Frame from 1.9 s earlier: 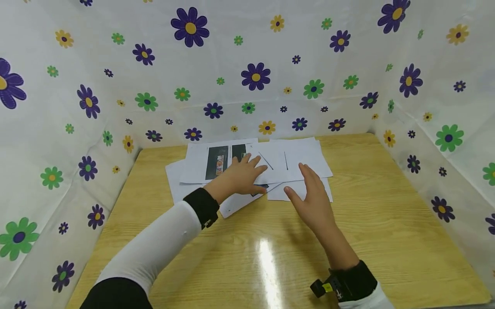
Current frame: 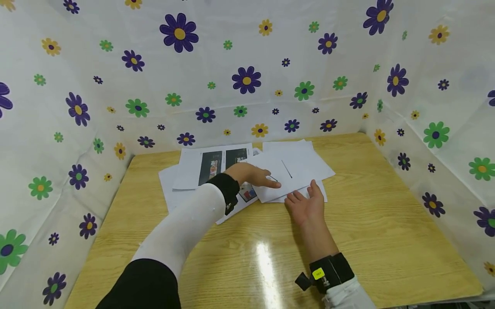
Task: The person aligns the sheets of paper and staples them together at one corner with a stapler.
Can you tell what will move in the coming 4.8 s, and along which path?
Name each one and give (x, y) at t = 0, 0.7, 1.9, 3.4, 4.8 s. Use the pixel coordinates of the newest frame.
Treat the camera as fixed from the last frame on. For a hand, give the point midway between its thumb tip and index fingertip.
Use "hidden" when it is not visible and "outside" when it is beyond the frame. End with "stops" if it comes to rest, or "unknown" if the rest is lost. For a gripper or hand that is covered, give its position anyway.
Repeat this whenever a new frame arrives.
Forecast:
white sheet with two arrows: (288, 169) (288, 170) (291, 168) (279, 167) (259, 200)
left hand: (266, 178) (267, 180) (260, 166) (244, 160) (221, 198)
right hand: (300, 183) (291, 180) (303, 178) (297, 166) (279, 186)

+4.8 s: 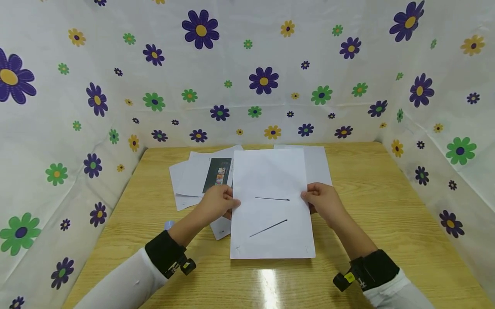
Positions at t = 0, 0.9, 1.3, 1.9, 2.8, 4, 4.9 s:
white sheet with two arrows: (271, 203) (268, 217) (267, 220) stops
left hand: (231, 198) (228, 211) (228, 213) (227, 218) (228, 222) (227, 215) (215, 197)
right hand: (291, 190) (286, 203) (286, 206) (285, 209) (285, 212) (288, 202) (260, 166)

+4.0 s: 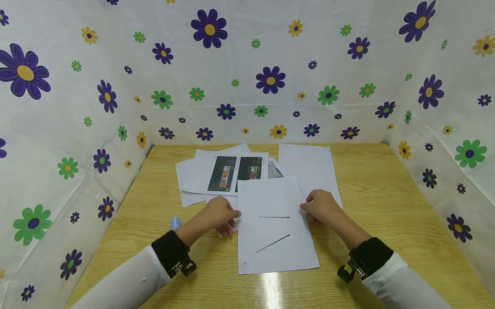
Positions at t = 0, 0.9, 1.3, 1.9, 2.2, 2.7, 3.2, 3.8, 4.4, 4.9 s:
sheet with two dark screenshots: (226, 173) (226, 173) (226, 173) (226, 173) (224, 173) (225, 173) (225, 171) (221, 173) (219, 172) (217, 166)
left hand: (231, 213) (220, 195) (209, 190) (201, 190) (202, 188) (208, 185) (208, 185) (213, 183) (211, 179) (206, 178)
right hand: (293, 201) (266, 165) (254, 154) (253, 151) (248, 154) (242, 154) (239, 158) (236, 159) stops

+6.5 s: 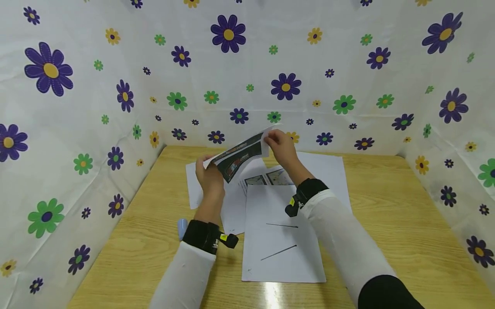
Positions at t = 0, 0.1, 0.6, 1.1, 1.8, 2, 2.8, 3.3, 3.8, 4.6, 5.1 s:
sheet with two dark screenshots: (238, 155) (239, 153) (252, 154) (261, 154) (274, 161) (275, 167) (278, 200) (278, 209) (278, 216) (278, 222) (278, 224)
left hand: (208, 157) (207, 153) (209, 137) (222, 140) (231, 153) (233, 158) (239, 187) (239, 197) (240, 204) (241, 209) (241, 212)
right hand: (256, 139) (259, 138) (270, 136) (281, 138) (295, 156) (296, 161) (301, 192) (300, 202) (299, 206) (299, 210) (298, 212)

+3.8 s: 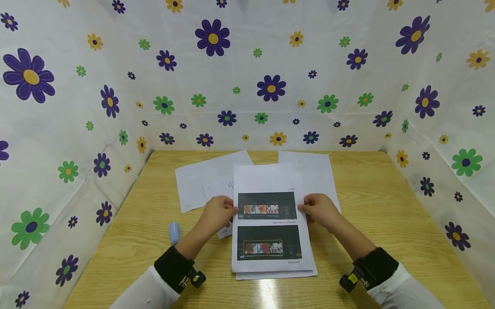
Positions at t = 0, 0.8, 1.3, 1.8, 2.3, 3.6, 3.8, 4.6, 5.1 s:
sheet with two dark screenshots: (268, 215) (269, 221) (270, 222) stops
left hand: (230, 204) (232, 210) (232, 212) (232, 214) (232, 215) (228, 216) (226, 215) (211, 189) (233, 172)
right hand: (288, 204) (288, 208) (288, 209) (288, 211) (288, 211) (290, 212) (290, 211) (283, 186) (271, 177)

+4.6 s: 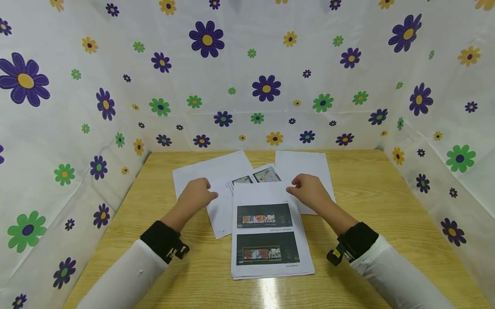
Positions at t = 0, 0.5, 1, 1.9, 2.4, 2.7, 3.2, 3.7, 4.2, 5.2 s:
sheet with several color photos: (229, 195) (229, 195) (229, 195) (259, 177) (257, 177) (254, 176) (244, 176) (238, 173) (240, 168) (254, 150)
left hand: (208, 189) (230, 172) (237, 169) (240, 174) (237, 173) (233, 172) (222, 167) (212, 160) (211, 152) (219, 144)
right hand: (280, 185) (267, 177) (263, 174) (262, 180) (262, 179) (262, 178) (264, 177) (267, 171) (266, 168) (266, 157)

